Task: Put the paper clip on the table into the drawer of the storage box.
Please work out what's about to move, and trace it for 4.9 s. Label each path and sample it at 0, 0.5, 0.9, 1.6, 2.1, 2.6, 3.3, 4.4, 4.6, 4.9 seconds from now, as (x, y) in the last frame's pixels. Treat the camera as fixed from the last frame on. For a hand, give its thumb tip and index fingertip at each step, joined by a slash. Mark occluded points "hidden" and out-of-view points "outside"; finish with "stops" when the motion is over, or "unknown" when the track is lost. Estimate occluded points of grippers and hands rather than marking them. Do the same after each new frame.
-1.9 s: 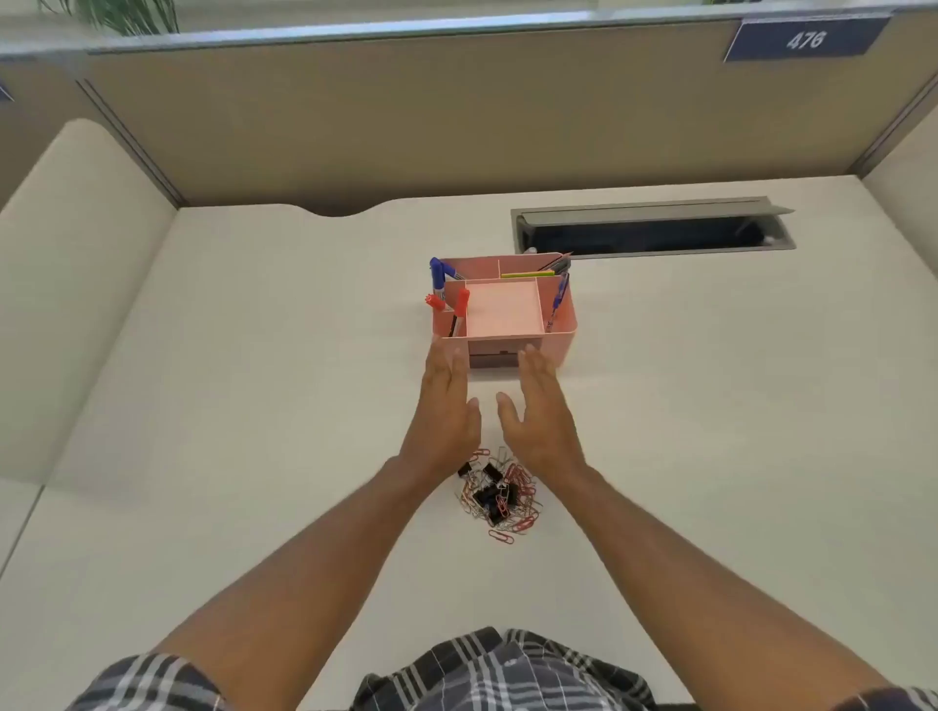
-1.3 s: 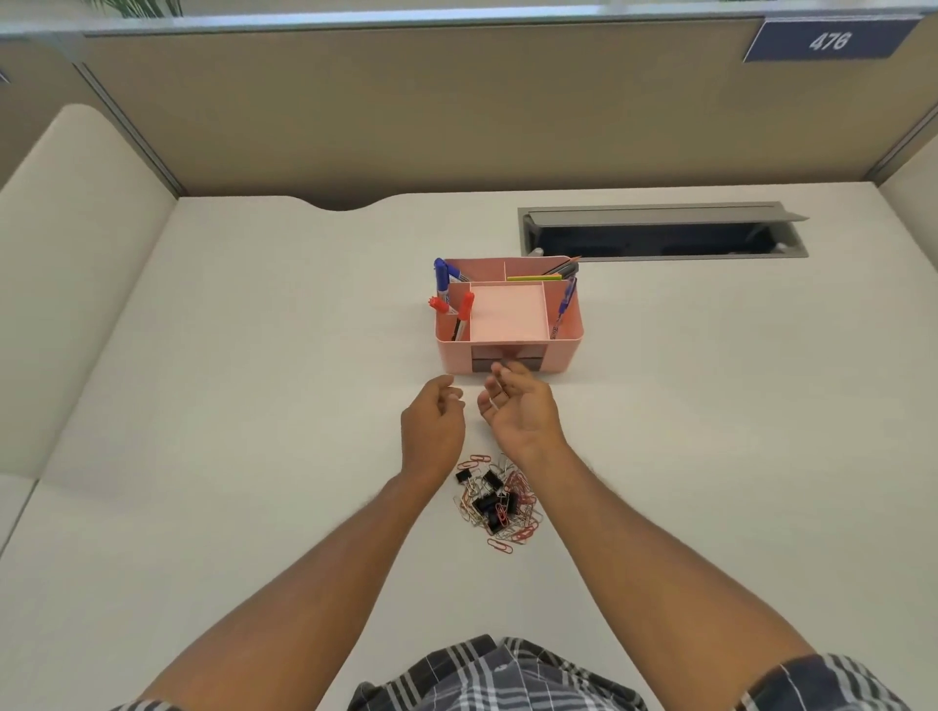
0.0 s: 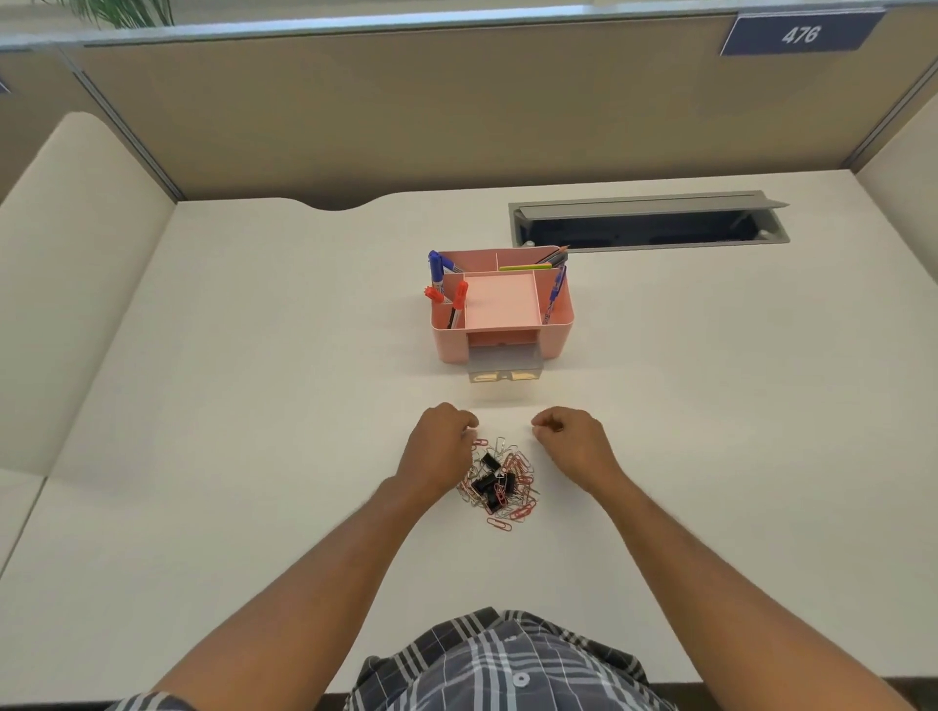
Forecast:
left hand: (469, 426)/(472, 418) (466, 441)/(472, 441) (473, 442)/(474, 452) (458, 436)/(472, 425) (490, 350)/(504, 345) (480, 441)/(482, 425) (476, 403)/(481, 411) (492, 445)/(489, 444) (485, 439)/(487, 443) (481, 377)/(489, 377)
right hand: (540, 428)/(532, 425) (501, 443)/(500, 433) (515, 444)/(516, 451) (514, 439)/(511, 447) (524, 347)/(507, 347) (502, 451)/(503, 450) (522, 399)/(520, 401) (521, 443)/(523, 450) (530, 440)/(524, 438) (543, 372)/(530, 365)

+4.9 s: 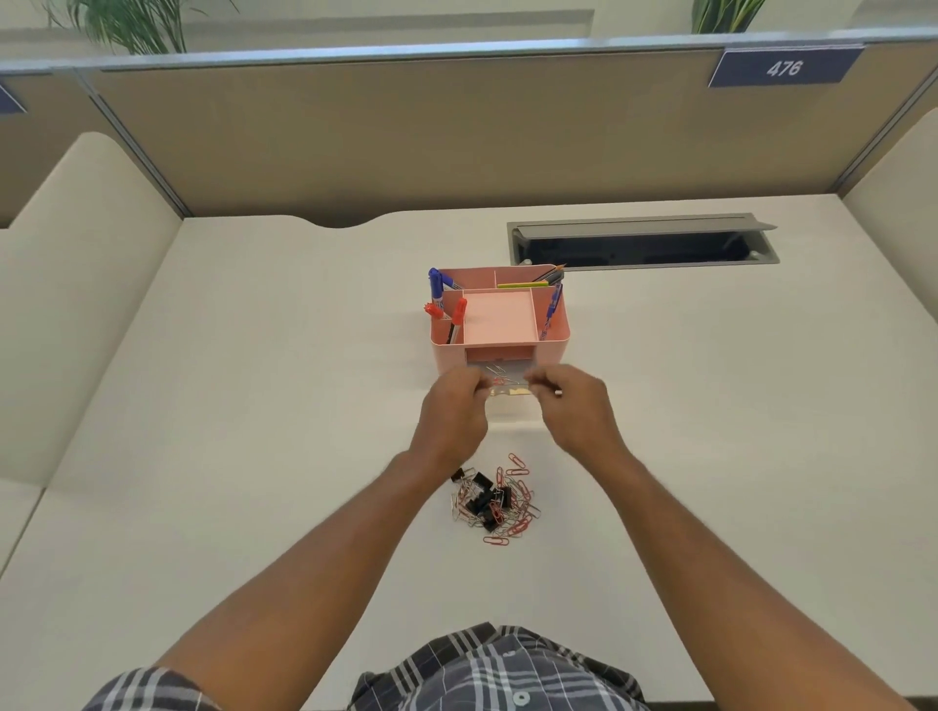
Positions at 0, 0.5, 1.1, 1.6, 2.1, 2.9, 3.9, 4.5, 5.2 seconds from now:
black binder clip: hidden hidden hidden hidden (474, 472) hidden (537, 450) hidden hidden
red paper clip: (516, 460) (516, 460) (514, 465) (523, 450) (517, 364) hidden hidden hidden hidden
red paper clip: hidden hidden hidden (496, 445) (493, 362) hidden hidden hidden hidden
left hand: (479, 391)/(487, 391) (494, 421)/(494, 425) (494, 459)/(485, 465) (489, 439)/(489, 453) (479, 369)/(493, 363) (445, 484)/(454, 466) (462, 469)/(466, 459) (469, 467)/(464, 465) (451, 469)/(464, 458)
right hand: (539, 387)/(527, 380) (531, 415)/(525, 416) (526, 466)/(520, 466) (531, 454)/(525, 454) (530, 367)/(516, 364) (494, 474)/(470, 466) (544, 454)/(538, 453) (537, 470)/(523, 462) (543, 471)/(538, 477)

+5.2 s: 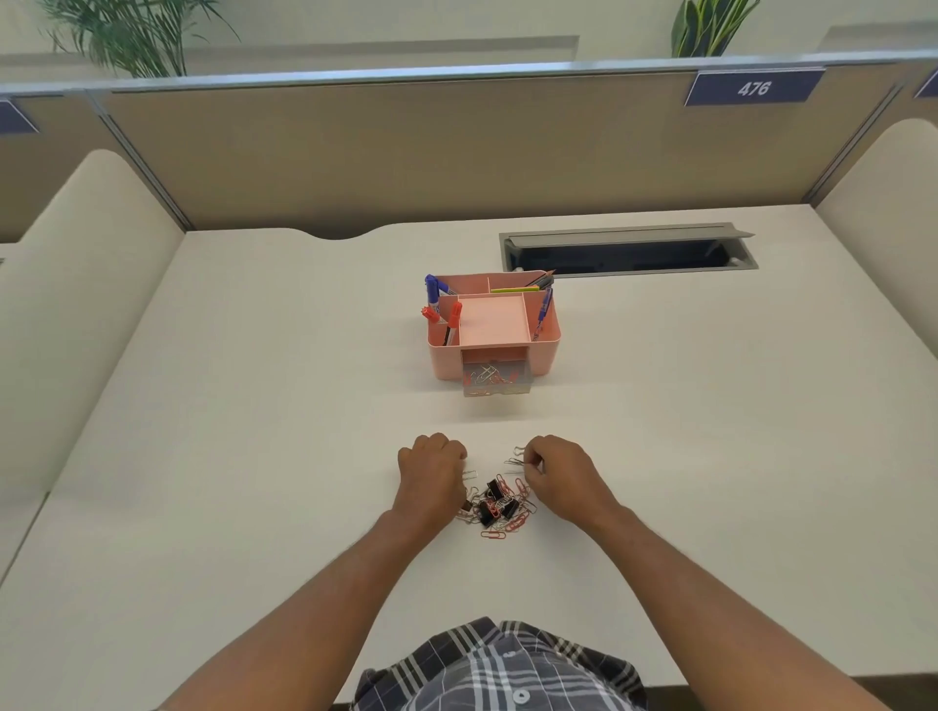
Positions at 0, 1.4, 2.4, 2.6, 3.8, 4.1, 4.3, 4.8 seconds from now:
left hand: (449, 466)/(460, 456) (460, 492)/(480, 469) (458, 498)/(467, 481) (459, 493)/(470, 474) (474, 478)/(480, 478) (481, 479)/(485, 469) (484, 473)/(484, 473) (470, 457)/(475, 470)
right hand: (537, 466)/(532, 471) (509, 491)/(502, 465) (536, 467)/(539, 466) (522, 489)/(527, 492) (519, 476)/(518, 482) (524, 470)/(525, 483) (529, 471)/(528, 482) (526, 459)/(524, 469)

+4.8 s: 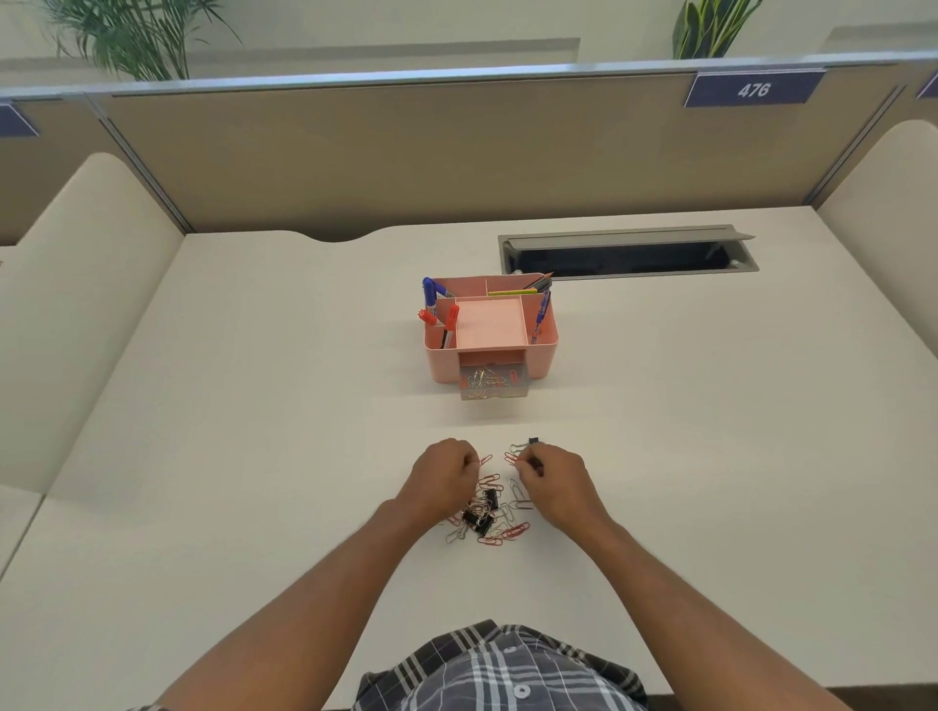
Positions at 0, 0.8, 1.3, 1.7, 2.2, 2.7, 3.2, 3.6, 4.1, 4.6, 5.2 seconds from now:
black binder clip: hidden hidden hidden hidden hidden hidden hidden hidden (513, 496) (513, 496) (542, 455)
small black binder clip: hidden hidden hidden hidden (455, 495) (455, 495) (466, 478) (473, 476) stops
left hand: (467, 461)/(472, 474) (467, 401)/(473, 408) (487, 479)/(483, 472) (481, 478)/(478, 483) (469, 391)/(482, 388) (461, 384)/(473, 384) (434, 501)/(445, 486) (447, 487)/(457, 472) (471, 498)/(476, 489) (467, 496)/(469, 496) (473, 496)/(484, 497)
right hand: (523, 463)/(520, 474) (529, 395)/(521, 405) (522, 494)/(523, 493) (526, 487)/(519, 492) (525, 391)/(513, 392) (504, 405)/(498, 407) (492, 500)/(476, 484) (505, 475)/(495, 479) (518, 464)/(517, 474) (533, 452)/(532, 453) (542, 455)/(542, 446)

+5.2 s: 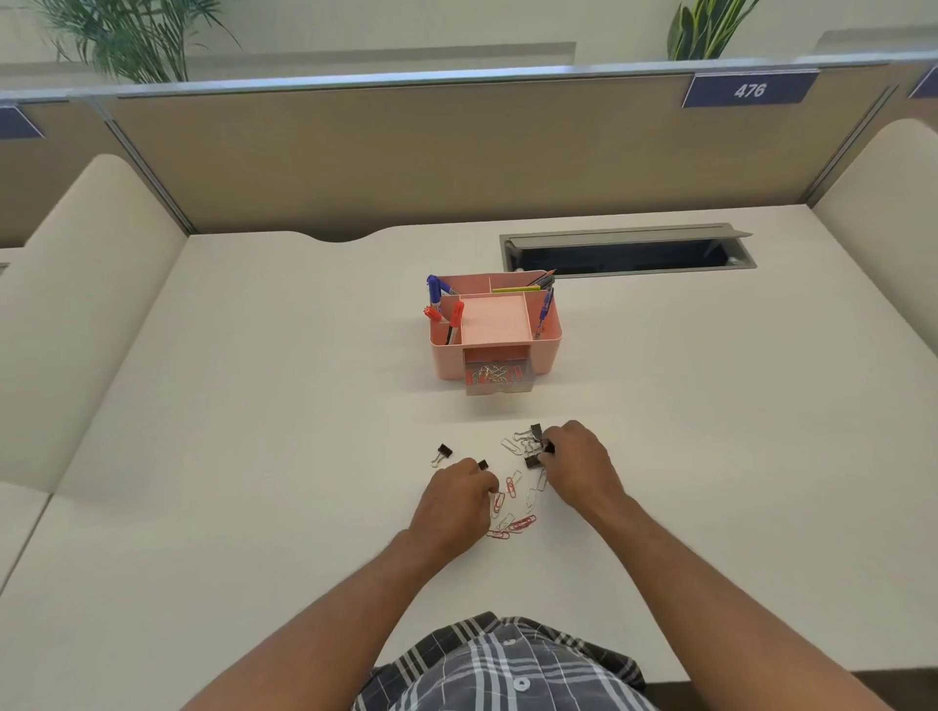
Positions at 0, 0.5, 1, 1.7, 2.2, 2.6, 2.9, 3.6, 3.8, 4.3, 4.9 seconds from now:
red paper clip: hidden hidden (489, 467) (498, 420) (498, 420) (502, 430) (498, 427) (488, 419) (491, 371) hidden hidden
left hand: (480, 490)/(491, 491) (483, 500)/(481, 504) (477, 466)/(480, 473) (488, 366)/(498, 360) (495, 425)/(493, 419) (485, 433)/(487, 434) (472, 437)/(474, 440) (480, 422)/(485, 430) (478, 380)/(485, 383) (492, 472)/(505, 461) (494, 472)/(494, 470)
right hand: (548, 449)/(547, 440) (522, 483)/(520, 488) (521, 483)/(518, 483) (524, 363)/(513, 362) (557, 466)/(551, 472) (535, 482)/(535, 488) (527, 476)/(523, 473) (531, 455)/(520, 457) (520, 368)/(512, 369) (520, 431)/(516, 431) (518, 446)/(515, 447)

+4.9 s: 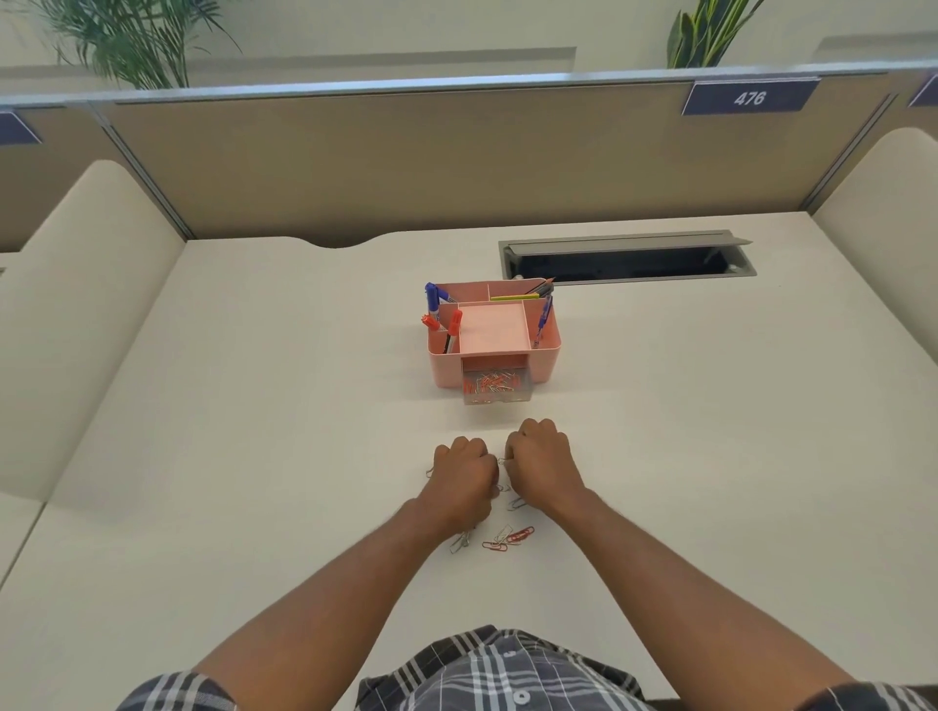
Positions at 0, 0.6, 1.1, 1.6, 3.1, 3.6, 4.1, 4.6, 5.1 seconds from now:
small black binder clip: (477, 479) (477, 479) (477, 479) (477, 479) (475, 475) (486, 473) (497, 471) (507, 469) (507, 469)
left hand: (492, 482)/(492, 480) (473, 375)/(485, 377) (446, 437)/(443, 419) (457, 390)/(464, 389) (443, 501)/(439, 491) (435, 497)/(442, 503) (420, 466)/(429, 475) (470, 373)/(477, 385) (421, 512)/(441, 490)
right hand: (516, 456)/(513, 457) (512, 370)/(502, 372) (540, 413)/(528, 390) (529, 404)/(519, 391) (484, 501)/(469, 475) (507, 480)/(491, 472) (469, 491)/(464, 492) (516, 365)/(507, 372) (469, 527)/(460, 518)

